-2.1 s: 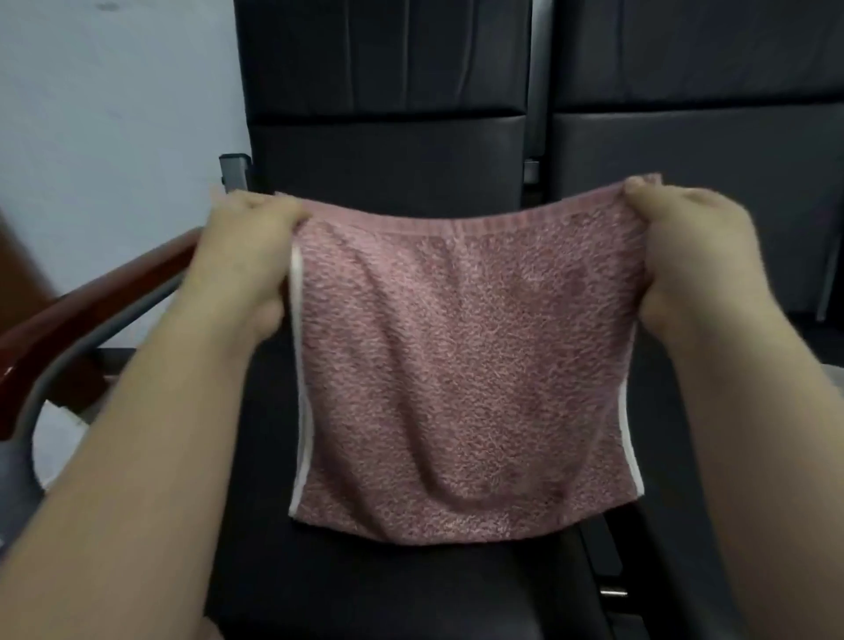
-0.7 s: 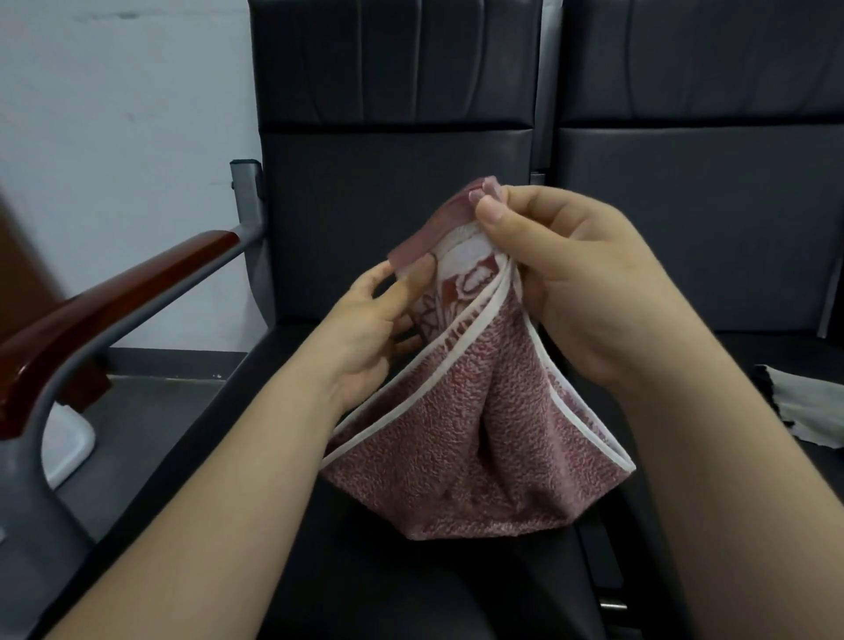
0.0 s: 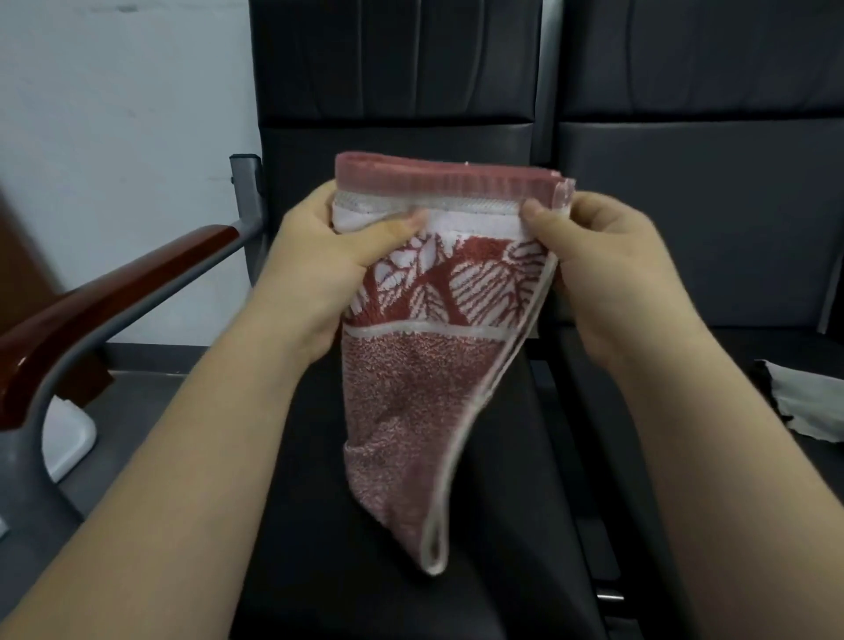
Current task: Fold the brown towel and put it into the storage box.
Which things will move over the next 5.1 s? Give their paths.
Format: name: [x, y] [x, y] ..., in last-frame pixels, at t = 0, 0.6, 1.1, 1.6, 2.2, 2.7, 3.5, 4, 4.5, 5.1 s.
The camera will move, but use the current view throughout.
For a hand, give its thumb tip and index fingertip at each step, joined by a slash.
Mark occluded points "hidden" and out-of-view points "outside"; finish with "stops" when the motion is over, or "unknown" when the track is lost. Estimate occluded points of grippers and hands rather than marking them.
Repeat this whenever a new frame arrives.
pinkish-brown towel with leaf pattern: [429, 337] [408, 306] [421, 311] [443, 299] [423, 427] [427, 462] [434, 460] [435, 459] [378, 382] outside
left hand: [424, 220]/[406, 195] [333, 129]/[389, 149] [328, 151]/[352, 166] [353, 157]/[359, 149] [337, 490]/[350, 468] [352, 399]/[357, 399] [369, 399]/[364, 398] [403, 430]/[379, 441] [325, 341]/[325, 356] outside
right hand: [527, 209]/[517, 219] [547, 174]/[540, 191] [553, 199]/[549, 221] [527, 180]/[529, 177] [502, 494]/[488, 474] [503, 408]/[502, 404] [492, 409]/[503, 408] [475, 420]/[506, 429] [448, 361]/[435, 373] [20, 415]/[11, 442]

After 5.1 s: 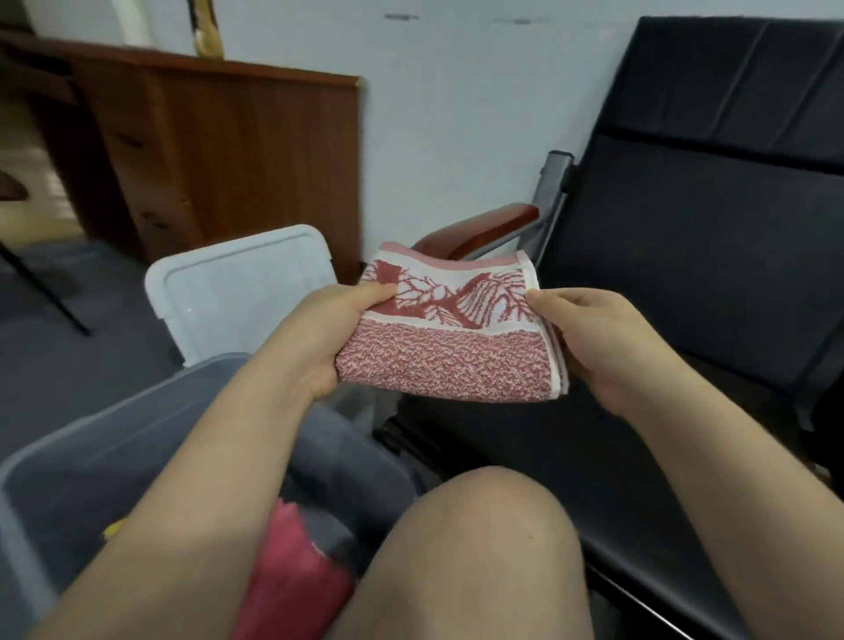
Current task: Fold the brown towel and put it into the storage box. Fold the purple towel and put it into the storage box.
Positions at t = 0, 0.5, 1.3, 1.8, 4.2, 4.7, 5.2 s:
pinkish-brown towel with leaf pattern: [455, 326] [224, 408] [182, 510] [192, 505] hidden hidden hidden
small purple towel with gray backing: hidden hidden hidden hidden outside outside [788, 419]
left hand: [402, 291]/[406, 303] [158, 405]/[159, 404] [175, 533]/[110, 542] [159, 503]/[114, 467] outside [729, 433]/[724, 429] [670, 352]/[670, 353]
right hand: [527, 294]/[509, 306] [268, 365]/[280, 360] [252, 553]/[253, 528] [242, 498]/[244, 473] outside outside/[838, 412] [825, 393]/[831, 398]

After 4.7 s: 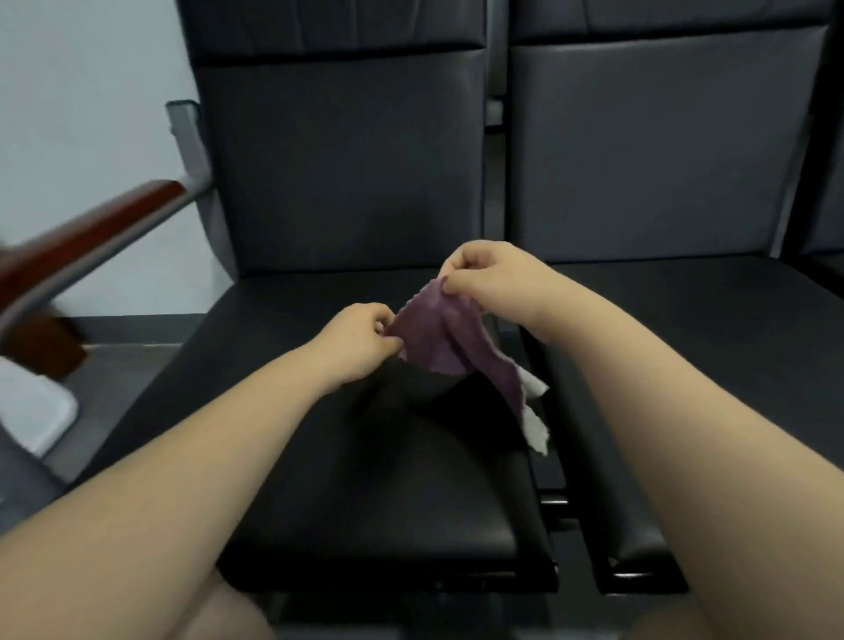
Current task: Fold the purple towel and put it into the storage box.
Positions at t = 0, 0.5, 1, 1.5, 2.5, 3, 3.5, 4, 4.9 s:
small purple towel with gray backing: [455, 340] [379, 333] [338, 223] [347, 390] [349, 396] [349, 404] [356, 376] [344, 307] [353, 297]
left hand: [402, 345]/[400, 342] [316, 297]/[318, 297] [292, 198]/[287, 196] [306, 409]/[305, 403] [355, 372]/[357, 341] [356, 394]/[363, 384] [368, 379]/[381, 375] [356, 286]/[366, 274] [340, 288]/[357, 273]
right hand: [449, 284]/[443, 290] [434, 275]/[440, 278] [429, 189]/[434, 191] [414, 417]/[418, 410] [376, 357]/[402, 361] [366, 376]/[384, 358] [380, 331]/[387, 302] [392, 277]/[374, 332] [394, 294]/[380, 288]

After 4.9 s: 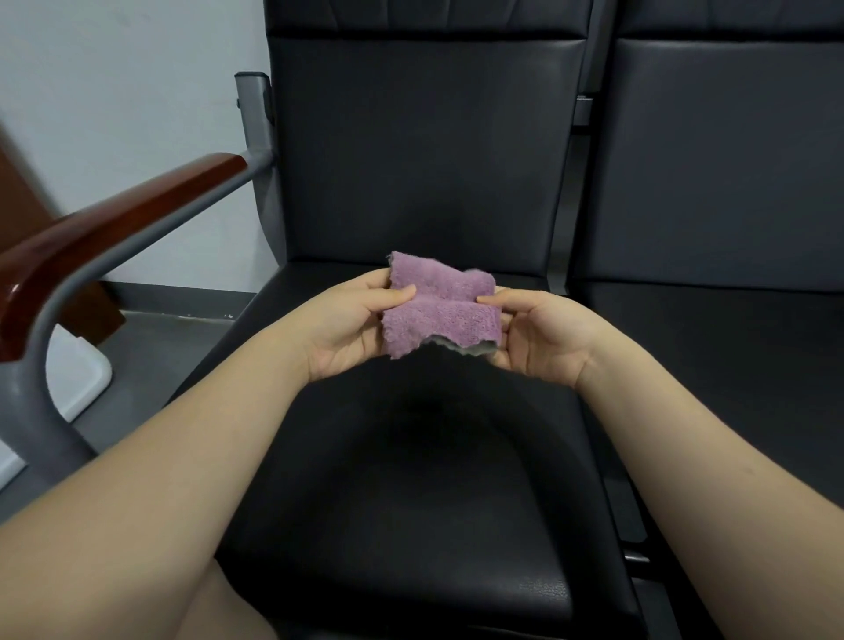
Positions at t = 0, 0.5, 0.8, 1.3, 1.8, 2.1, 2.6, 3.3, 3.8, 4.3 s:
small purple towel with gray backing: [442, 306] [444, 318] [442, 310] [422, 301] [153, 330] outside outside outside outside outside
left hand: [416, 291]/[433, 276] [417, 300]/[423, 303] [410, 322]/[413, 296] [363, 324]/[396, 286] [61, 391]/[97, 318] outside outside outside outside [465, 371]/[459, 326]
right hand: [476, 304]/[457, 295] [482, 282]/[468, 301] [464, 315]/[460, 287] [455, 285]/[443, 296] [179, 302]/[209, 275] outside outside outside outside [487, 366]/[495, 342]

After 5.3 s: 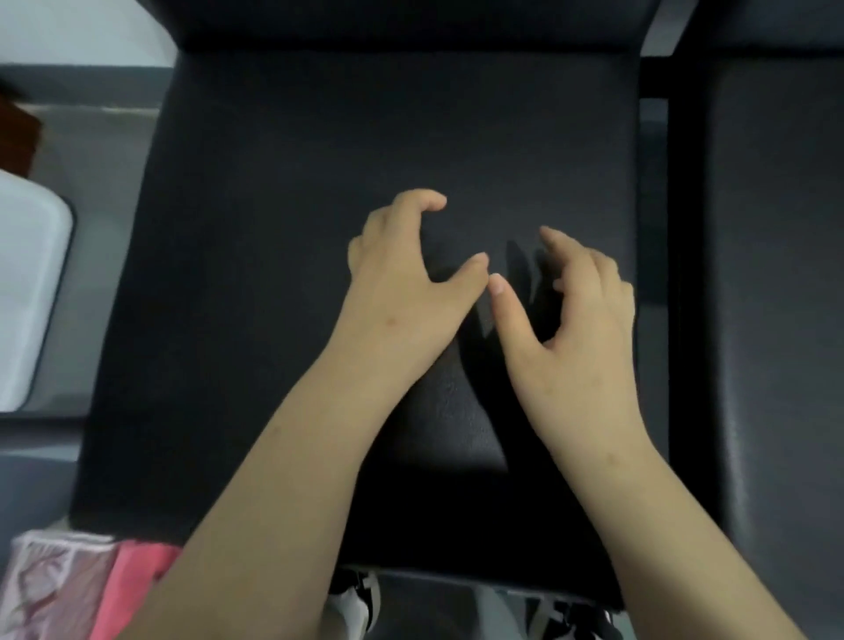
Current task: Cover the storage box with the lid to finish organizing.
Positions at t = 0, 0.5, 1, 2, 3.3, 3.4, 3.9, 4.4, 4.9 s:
left hand: [485, 254]/[452, 189] [361, 69]/outside unknown

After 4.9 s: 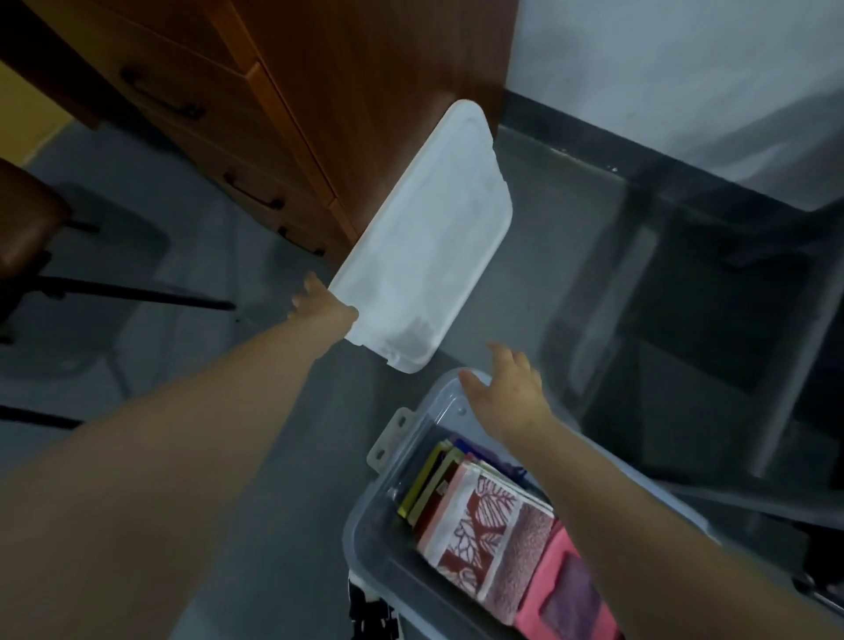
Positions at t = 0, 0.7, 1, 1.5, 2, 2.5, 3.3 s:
white plastic box lid: [425, 240] [482, 236] [467, 319] [477, 331] [552, 336] [591, 523] [613, 589]
left hand: [351, 316]/[302, 274] [431, 317]/[424, 309] [390, 347]/[375, 338] [377, 380]/[378, 351] [378, 259]/[363, 256] [439, 383]/[408, 406] [478, 466]/[446, 439]
right hand: [464, 363]/[489, 336] [469, 345]/[486, 276] [569, 317]/[564, 240] [623, 334]/[653, 319] [815, 455]/outside [838, 550]/outside [627, 621]/[663, 596]

